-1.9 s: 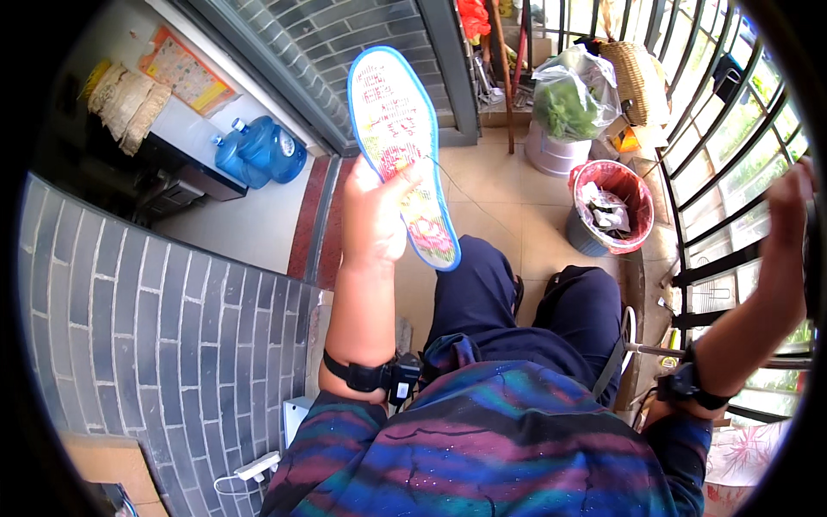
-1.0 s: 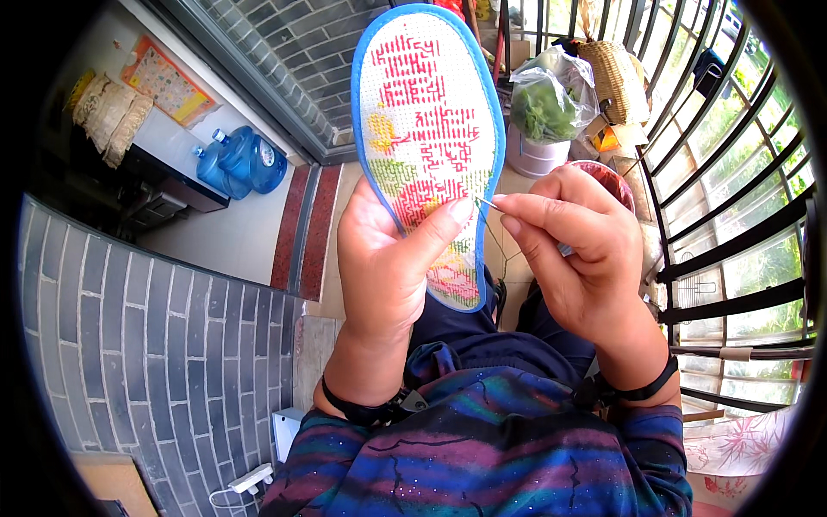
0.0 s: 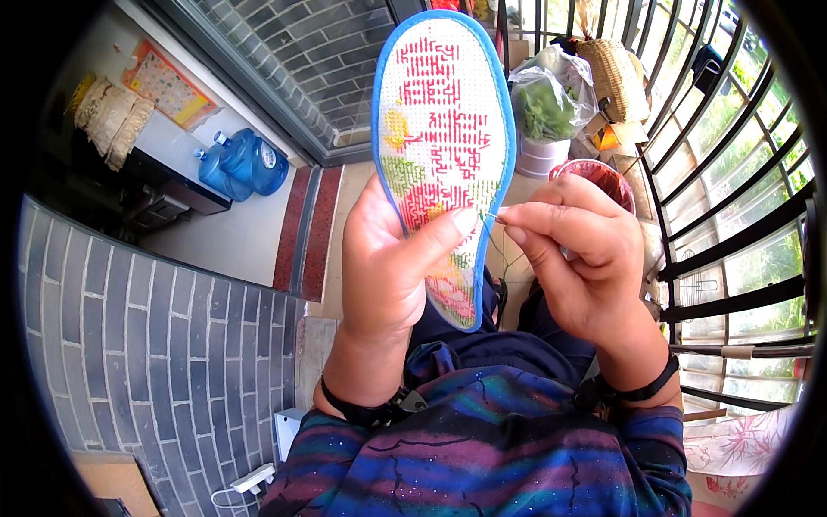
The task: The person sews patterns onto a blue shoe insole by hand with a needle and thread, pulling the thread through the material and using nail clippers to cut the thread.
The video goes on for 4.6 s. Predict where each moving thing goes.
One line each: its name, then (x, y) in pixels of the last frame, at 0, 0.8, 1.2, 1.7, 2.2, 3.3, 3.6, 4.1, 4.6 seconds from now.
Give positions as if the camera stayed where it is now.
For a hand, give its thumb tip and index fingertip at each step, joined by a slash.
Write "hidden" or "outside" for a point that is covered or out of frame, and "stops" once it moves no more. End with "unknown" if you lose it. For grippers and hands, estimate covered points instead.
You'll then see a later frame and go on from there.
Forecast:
blue-edged embroidered insole: (443, 168) (452, 166) (454, 166) (454, 163) (448, 160) (438, 137) (359, 159) (391, 169) (425, 151)
sewing needle with green thread: (492, 215) (501, 218) (503, 223) (507, 212) (488, 181) hidden hidden (683, 179) (495, 186)
left hand: (466, 211)/(447, 150) (476, 214)/(452, 149) (476, 216)/(452, 149) (478, 205)/(452, 146) (474, 190)/(438, 152) (417, 177)/(402, 157) (358, 192)/(340, 177) (413, 188)/(396, 143) (464, 200)/(430, 137)
right hand: (525, 229)/(510, 216) (528, 229)/(520, 219) (529, 234)/(517, 221) (531, 220)/(534, 209) (512, 201)/(512, 180) (764, 112)/(733, 86) unknown

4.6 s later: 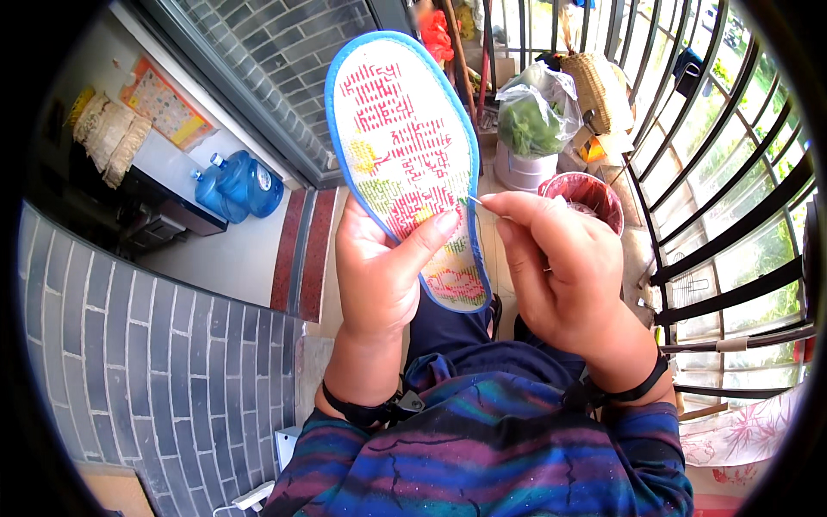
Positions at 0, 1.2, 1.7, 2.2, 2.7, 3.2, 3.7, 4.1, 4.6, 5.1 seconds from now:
blue-edged embroidered insole: (413, 172) (411, 166) (550, 226) (551, 222) (538, 218) (488, 185) (349, 169) (326, 189) (490, 166) hidden
sewing needle with green thread: (476, 200) (483, 210) hidden hidden hidden hidden (685, 173) (742, 192) (487, 205) (477, 211)
left hand: (450, 215)/(417, 159) (461, 229)/(436, 185) (485, 222)/(477, 195) (518, 261)/(512, 258) (497, 239)/(494, 227) (464, 211)/(461, 207) (337, 186)/(333, 185) (312, 197)/(308, 194) (454, 215)/(444, 197) unknown
right hand: (506, 236)/(501, 204) (520, 235)/(504, 217) (530, 228)/(525, 183) (529, 252)/(514, 215) (519, 235)/(510, 200) (492, 225)/(482, 205) (735, 169)/(729, 162) (757, 185)/(751, 173) (524, 225)/(514, 209) (516, 233)/(505, 211)

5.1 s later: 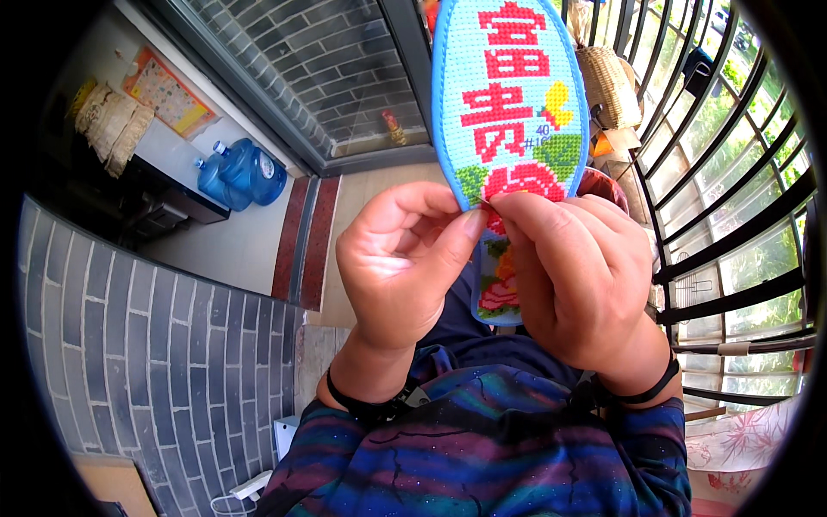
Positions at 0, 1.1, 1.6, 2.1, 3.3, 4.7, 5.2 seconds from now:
blue-edged embroidered insole: hidden (499, 168) (537, 193) (492, 183) (349, 188) (533, 195) (542, 200)
sewing needle with green thread: (486, 203) (474, 224) (537, 181) (581, 151) hidden hidden hidden
right hand: (526, 227)/(515, 203) (592, 141)/(582, 145) (524, 192)/(496, 177) (610, 118)/(609, 125) (508, 212)/(504, 200) (511, 234)/(498, 189) (524, 252)/(507, 179)

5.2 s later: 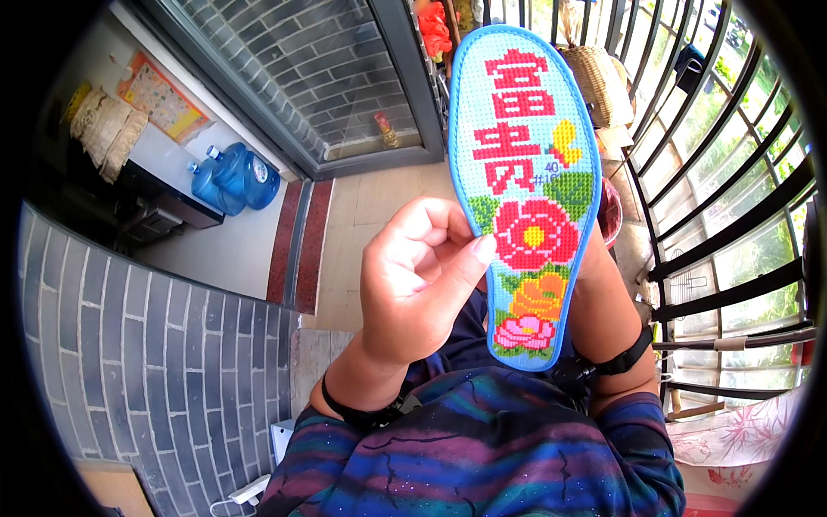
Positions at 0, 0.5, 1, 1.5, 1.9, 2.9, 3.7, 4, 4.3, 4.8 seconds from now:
blue-edged embroidered insole: (527, 198) (489, 179) (457, 155) (282, 188) (441, 156) (516, 154) (500, 152) (528, 189) (532, 212) (464, 181)
sewing needle with green thread: hidden hidden hidden (742, 198) (625, 171) (477, 212) hidden hidden hidden (572, 152)
left hand: (486, 244)/(479, 228) (456, 215)/(451, 206) (434, 178)/(428, 174) (270, 199)/(266, 200) (407, 191)/(402, 176) (466, 225)/(450, 201) (462, 207)/(450, 195) (469, 207)/(469, 195) (486, 214)/(491, 209) (407, 195)/(429, 174)
right hand: (511, 251)/(493, 179) (543, 156)/(540, 136) (525, 223)/(527, 207) (777, 200)/(772, 194) (641, 173)/(639, 157) (516, 231)/(511, 210) (489, 217)/(500, 196) (520, 171)/(504, 168) (524, 188)/(497, 179) (599, 123)/(601, 136)

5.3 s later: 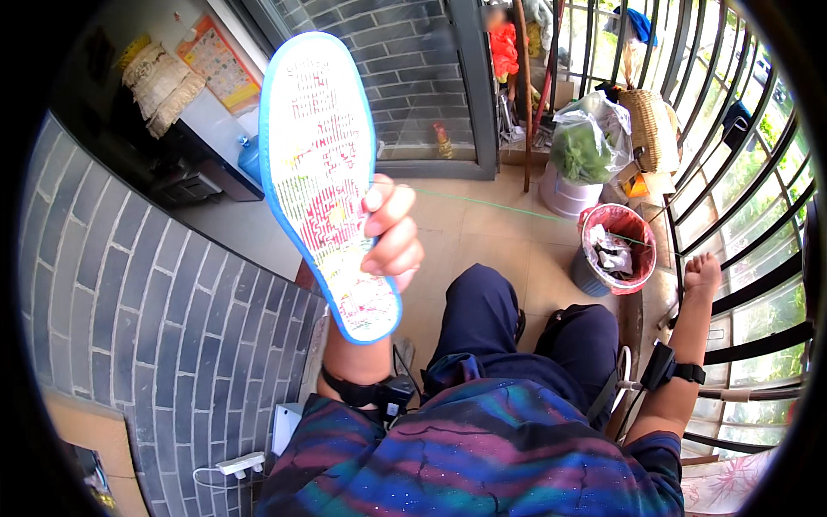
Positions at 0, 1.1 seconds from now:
blue-edged embroidered insole: (326, 187) (453, 175)
sewing needle with green thread: (690, 257) (540, 225)
left hand: (332, 197)/(370, 207) (469, 199)/(498, 246)
right hand: (707, 252)/(707, 259) (551, 256)/(562, 242)

